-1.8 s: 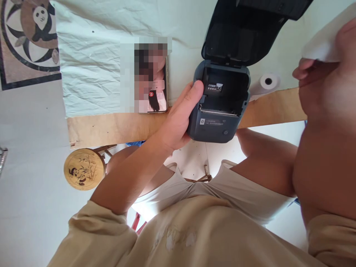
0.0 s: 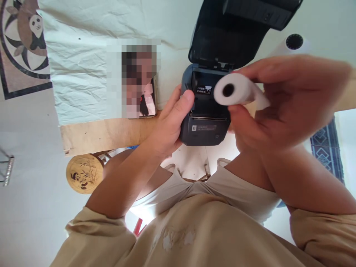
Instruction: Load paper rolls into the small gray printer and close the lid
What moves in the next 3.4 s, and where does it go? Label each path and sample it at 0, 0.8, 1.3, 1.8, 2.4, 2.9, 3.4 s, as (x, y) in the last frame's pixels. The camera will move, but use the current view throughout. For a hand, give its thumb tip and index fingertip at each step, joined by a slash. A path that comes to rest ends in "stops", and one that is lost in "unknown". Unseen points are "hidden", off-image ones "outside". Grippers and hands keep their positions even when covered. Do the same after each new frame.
white paper roll with narrow core: (239, 91) (207, 105) (205, 104) (211, 105) hidden hidden hidden
left hand: (189, 88)/(201, 86) (202, 109)/(195, 92) (203, 112)/(193, 89) (207, 122)/(196, 85) (199, 106)/(198, 86) (198, 109)/(198, 93) (179, 83)/(205, 95)
right hand: (225, 101)/(236, 83) (202, 135)/(205, 137) (212, 125)/(219, 112) (240, 101)/(243, 73) (219, 121)/(228, 61) (212, 118)/(222, 69) (214, 118)/(223, 67)

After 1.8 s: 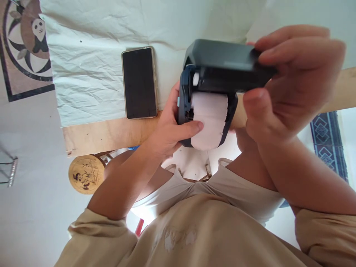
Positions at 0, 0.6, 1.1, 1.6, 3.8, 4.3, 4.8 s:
small gray printer: (209, 100) (209, 103) (208, 104) (209, 103) (206, 107) stops
white paper roll with narrow core: (210, 105) hidden hidden hidden (262, 78) (249, 79) (249, 79)
white paper roll with wide black core: (281, 46) (281, 46) (281, 46) (281, 46) (281, 46) (281, 46) (311, 29)
left hand: (207, 121)/(195, 85) (199, 106)/(197, 86) (198, 109)/(197, 93) (178, 83)/(205, 95) (185, 91)/(204, 93) (185, 90)/(204, 96) (179, 87)/(205, 96)
right hand: (240, 101)/(242, 72) (219, 121)/(227, 61) (212, 117)/(221, 68) (214, 118)/(222, 66) (240, 92)/(252, 78) (268, 76)/(291, 33) (293, 57)/(324, 12)

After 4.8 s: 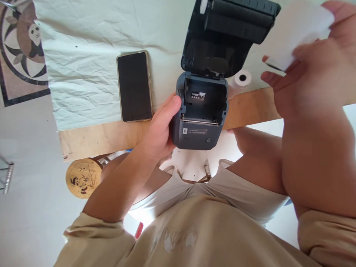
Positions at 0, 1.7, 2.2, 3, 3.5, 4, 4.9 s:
white paper roll with wide black core: (295, 33) (212, 94) (197, 108) hidden hidden hidden hidden
left hand: (172, 91)/(197, 98) (192, 107)/(195, 95) (194, 119)/(189, 97) (195, 117)/(185, 90) (194, 113)/(193, 101) (192, 110)/(193, 99) (167, 94)/(183, 106)
right hand: (280, 59)/(306, 18) (224, 106)/(217, 105) (194, 139)/(199, 136) (217, 123)/(212, 104) (203, 128)/(209, 73) (204, 123)/(210, 73) (203, 130)/(214, 64)

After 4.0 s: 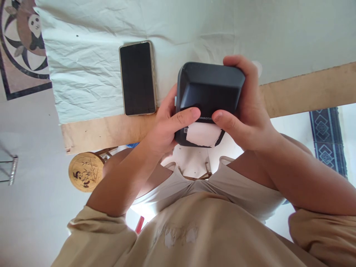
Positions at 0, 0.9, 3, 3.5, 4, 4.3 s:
white paper roll with narrow core: (256, 70) (256, 70) (256, 70) (266, 66) (233, 86) (214, 92)
white paper roll with wide black core: hidden hidden (288, 49) (314, 33) stops
left hand: (200, 102)/(200, 91) (172, 86)/(189, 98) (170, 80)/(201, 89) (177, 89)/(202, 84) (189, 84)/(204, 89) (191, 86)/(201, 89)
right hand: (211, 116)/(220, 62) (210, 124)/(224, 53) (277, 74)/(304, 14) (254, 80)/(264, 37) (223, 97)/(221, 80) (227, 99)/(226, 102)

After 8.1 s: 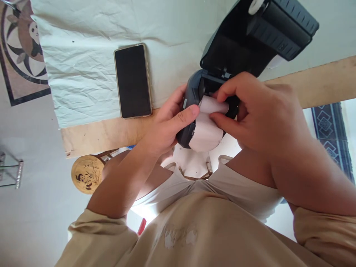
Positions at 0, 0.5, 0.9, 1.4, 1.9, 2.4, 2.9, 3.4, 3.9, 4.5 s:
small gray printer: (209, 108) (201, 103) stops
white paper roll with narrow core: (214, 106) (233, 83) (249, 65) (244, 69) stops
white paper roll with wide black core: (297, 38) (297, 38) (297, 38) (287, 44) (259, 60) (219, 83) (203, 106) (203, 104) hidden hidden
left hand: (198, 98)/(204, 85) (183, 86)/(197, 91) (182, 88)/(198, 93) (180, 92)/(196, 95) (183, 88)/(197, 92) (188, 88)/(198, 88) (186, 94)/(191, 87) (203, 112)/(191, 85) (188, 104)/(189, 94) (192, 100)/(192, 93)

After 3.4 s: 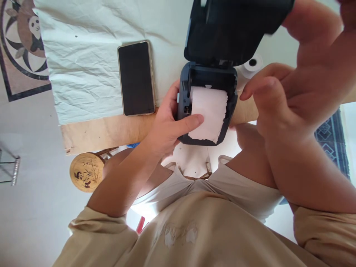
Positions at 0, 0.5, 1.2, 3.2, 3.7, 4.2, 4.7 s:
small gray printer: (207, 101) (205, 100) (206, 101) (214, 107) (207, 103) stops
white paper roll with wide black core: (209, 102) hidden hidden (219, 109) (262, 75) (302, 44) (304, 42)
left hand: (209, 110)/(197, 83) (195, 101)/(194, 91) (199, 98)/(198, 91) (207, 98)/(213, 93) (182, 77)/(206, 92) (187, 84)/(205, 95) (177, 79)/(202, 94)

